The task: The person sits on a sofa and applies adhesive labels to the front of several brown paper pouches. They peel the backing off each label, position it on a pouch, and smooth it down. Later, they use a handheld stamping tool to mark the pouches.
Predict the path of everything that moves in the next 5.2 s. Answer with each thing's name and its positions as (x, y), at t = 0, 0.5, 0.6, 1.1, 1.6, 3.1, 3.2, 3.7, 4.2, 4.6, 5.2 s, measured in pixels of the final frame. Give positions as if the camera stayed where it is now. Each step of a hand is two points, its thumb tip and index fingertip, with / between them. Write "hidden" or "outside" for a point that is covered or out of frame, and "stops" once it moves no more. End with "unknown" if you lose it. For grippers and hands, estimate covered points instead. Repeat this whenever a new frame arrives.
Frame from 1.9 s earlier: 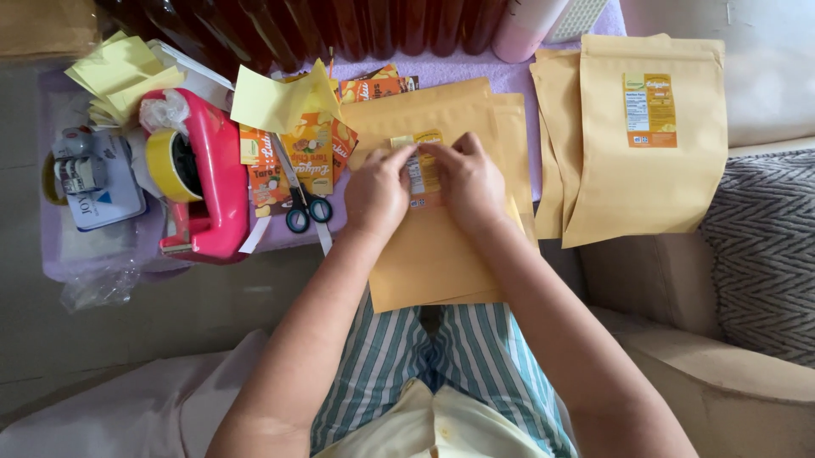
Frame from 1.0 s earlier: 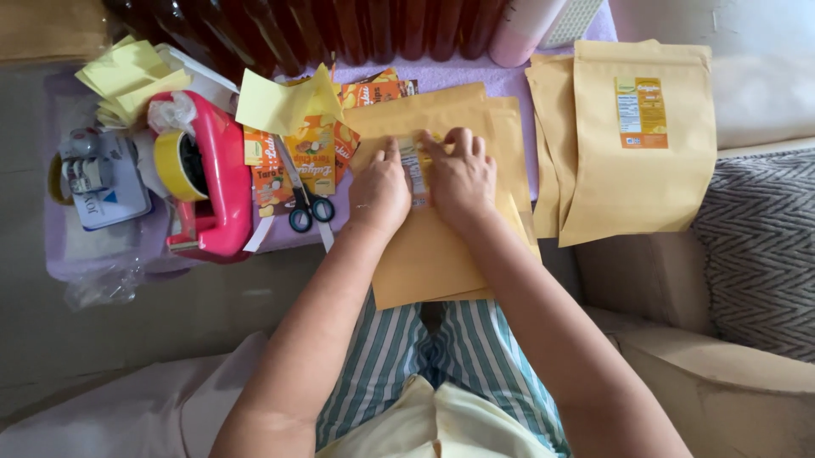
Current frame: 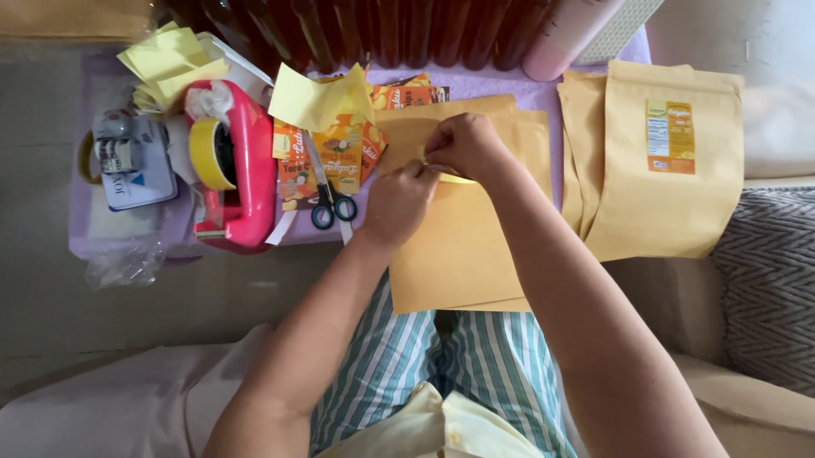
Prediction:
brown paper pouch: (458, 206) (458, 206) (458, 206) (458, 206) (458, 204) outside outside (669, 157) (683, 185) stops
nutrition facts label: (443, 163) (443, 182) (676, 159) stops
yellow backing paper: (453, 178) (447, 250) (396, 167) (307, 109) stops
yellow Taro Chips label: (337, 153) (337, 153) hidden hidden hidden (344, 156) (343, 158) (378, 179) (480, 221) (492, 244) (467, 242)
left hand: (424, 181)/(432, 177) (406, 241)/(432, 231) (347, 164)/(366, 150) (352, 171)/(337, 141) (354, 188)/(338, 156) (321, 201)/(328, 207) (323, 203)/(329, 209) (351, 218)/(350, 215) (440, 263)/(444, 261) (434, 247)/(437, 227) (423, 247)/(420, 228)
right hand: (427, 164)/(428, 151) (426, 169)/(425, 150) (428, 185)/(425, 151) (411, 229)/(429, 159) (429, 324)/(429, 258) outside outside (621, 240)/(615, 234) (525, 279)/(529, 215) (515, 238)/(509, 229) (490, 259)/(490, 254)

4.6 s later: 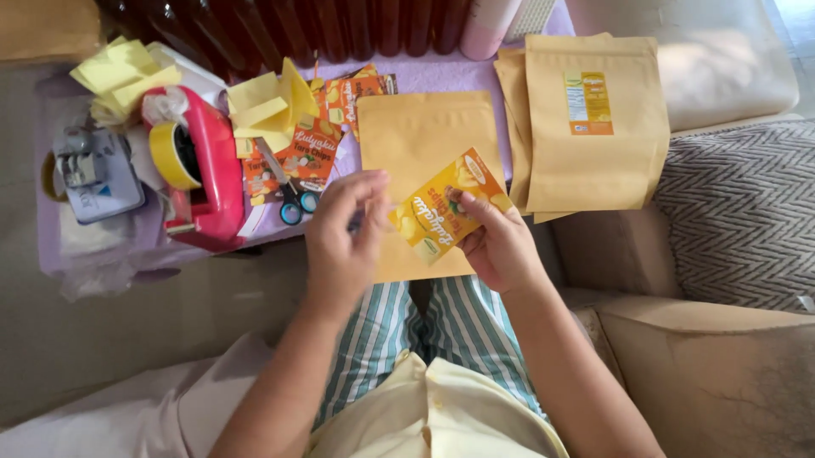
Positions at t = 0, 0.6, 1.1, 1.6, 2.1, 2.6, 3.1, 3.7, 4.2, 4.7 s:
yellow Taro Chips label: (448, 206) (422, 203) (415, 204) (415, 210) (438, 247) (451, 251) stops
left hand: (384, 199)/(386, 181) (378, 205)/(374, 188) (369, 183)/(374, 165) (372, 186)/(372, 185) (407, 214)/(409, 208) (417, 225)/(421, 223) (414, 220)/(420, 222) (410, 210)/(409, 225) (414, 214)/(414, 227) (414, 214)/(417, 230)
right hand: (466, 195)/(460, 189) (445, 215)/(445, 211) (418, 239)/(420, 239) (416, 243)/(421, 243) (422, 210)/(426, 195) (417, 229)/(430, 214) (417, 229)/(432, 216) (427, 221)/(436, 210) (434, 224)/(443, 215) (429, 228)/(441, 217)

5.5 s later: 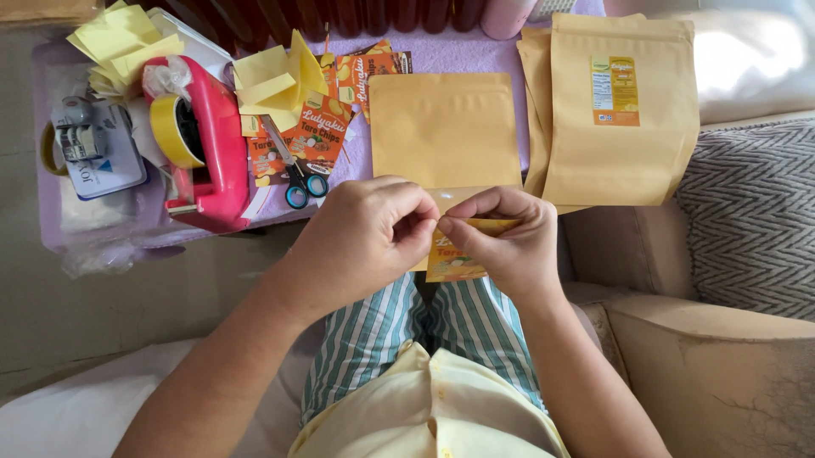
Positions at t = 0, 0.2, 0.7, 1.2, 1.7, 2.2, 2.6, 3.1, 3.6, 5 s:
yellow Taro Chips label: (461, 251) (463, 250) (466, 249) (471, 257) (431, 220) (396, 188) (425, 188) (440, 183) (447, 191) (435, 172)
yellow backing paper: hidden hidden hidden hidden hidden (394, 186) (420, 178) (416, 167) (434, 174) hidden
left hand: (428, 213)/(427, 230) (426, 214)/(421, 229) (430, 214)/(422, 234) (432, 232)/(433, 247) (425, 210)/(425, 219) (437, 222)/(437, 226) (416, 202)/(414, 208) (408, 181)/(389, 170) (409, 190)/(425, 173) (408, 163)/(411, 169)
right hand: (439, 227)/(453, 216) (443, 226)/(458, 216) (445, 229)/(457, 220) (441, 239)/(455, 225) (434, 208)/(499, 154) (437, 210)/(436, 202) (439, 212)/(439, 199) (447, 204)/(437, 192) (454, 212)/(435, 194) (444, 163)/(446, 170)

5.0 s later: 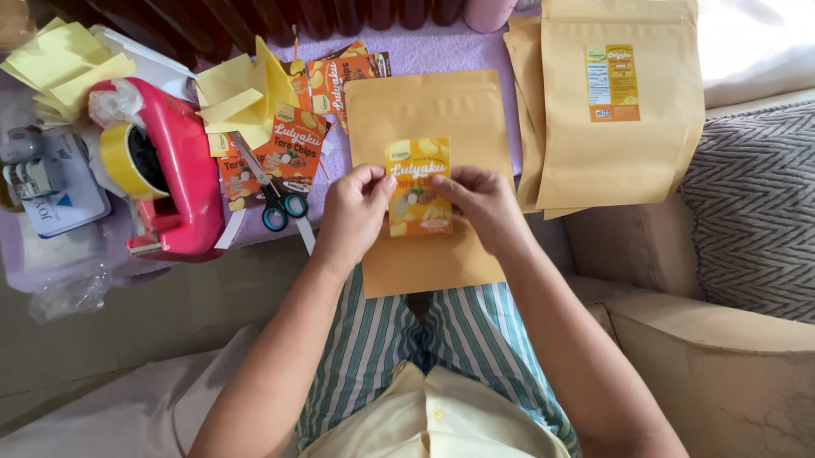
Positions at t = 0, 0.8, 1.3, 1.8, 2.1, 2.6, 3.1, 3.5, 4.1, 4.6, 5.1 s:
brown paper pouch: (433, 182) (433, 182) (433, 182) (433, 182) (433, 182) (433, 182) (433, 182) (433, 182) (433, 182) (433, 182) (421, 196)
yellow Taro Chips label: (419, 187) (427, 148) (428, 149) (427, 149) (427, 149) (421, 154) (422, 135) (422, 139) (414, 150) stops
yellow backing paper: hidden hidden hidden hidden hidden hidden (428, 157) (429, 182) (213, 64) (182, 61) (192, 86)
left hand: (389, 179)/(393, 184) (405, 147)/(394, 135) (408, 149)/(405, 140) (405, 149)/(422, 125) (406, 148)/(404, 110) (382, 178)/(390, 166) (399, 169)/(421, 149) (413, 205)/(411, 205) (230, 114)/(231, 124) (199, 97)/(196, 71) (319, 171)/(274, 129)
right hand: (427, 178)/(430, 185) (446, 142)/(455, 132) (446, 146)/(448, 139) (442, 149)/(427, 128) (442, 149)/(443, 114) (433, 156)/(415, 118) (413, 125)/(419, 111) (413, 130)/(415, 110) (393, 197)/(403, 123) (401, 175)/(398, 130) (425, 291)/(397, 249)

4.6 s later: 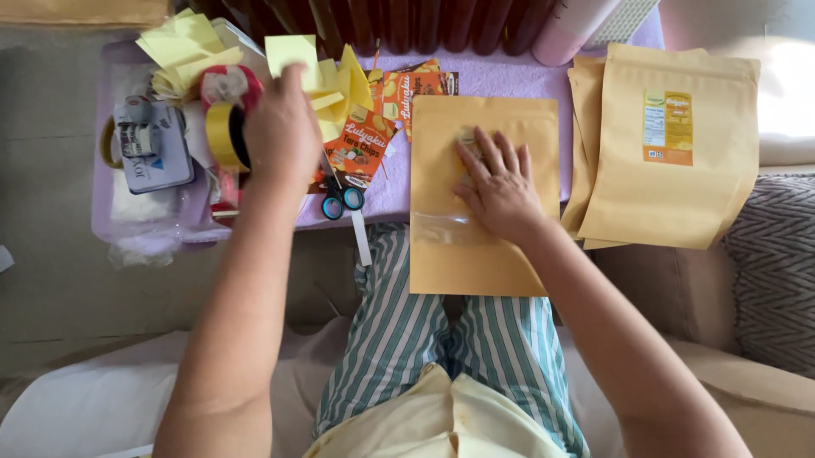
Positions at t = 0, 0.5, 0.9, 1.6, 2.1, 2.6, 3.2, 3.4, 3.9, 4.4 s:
brown paper pouch: (484, 197) (482, 203) (486, 185) (523, 149) (486, 191) stops
yellow backing paper: (292, 59) (300, 79) stops
nutrition facts label: hidden hidden hidden hidden hidden hidden hidden hidden (386, 160) (483, 249)
left hand: (297, 91)/(299, 69) (382, 171)/(350, 128) (362, 140)/(341, 116) (362, 144)/(372, 119) (311, 125)/(302, 93) (320, 135)/(334, 111) (354, 122)/(344, 123) (344, 108)/(336, 119) (390, 144)/(392, 147) (494, 323)/(495, 310)
right hand: (457, 185)/(460, 144) (466, 296)/(447, 252) (518, 284)/(491, 242) (598, 248)/(607, 231) (527, 283)/(520, 281) (539, 296)/(535, 290) (537, 297)/(532, 286) (537, 296)/(529, 289) (511, 301)/(487, 303) (514, 251)/(493, 241)

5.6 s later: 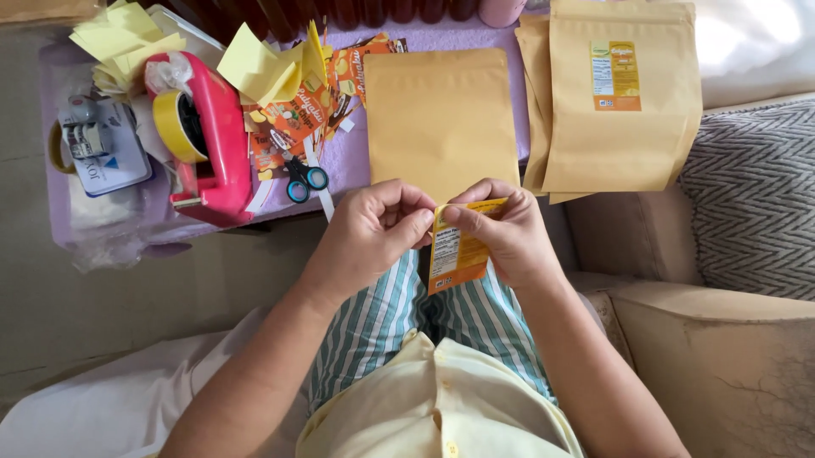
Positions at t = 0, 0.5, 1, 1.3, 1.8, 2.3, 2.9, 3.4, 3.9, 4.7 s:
nutrition facts label: (461, 247) (462, 236) (463, 233) (465, 229) stops
left hand: (434, 217)/(442, 213) (434, 209)/(441, 212) (435, 202)/(437, 212) (429, 199)/(430, 213) (429, 200)/(435, 214) (429, 206)/(439, 213) (430, 197)/(430, 214) stops

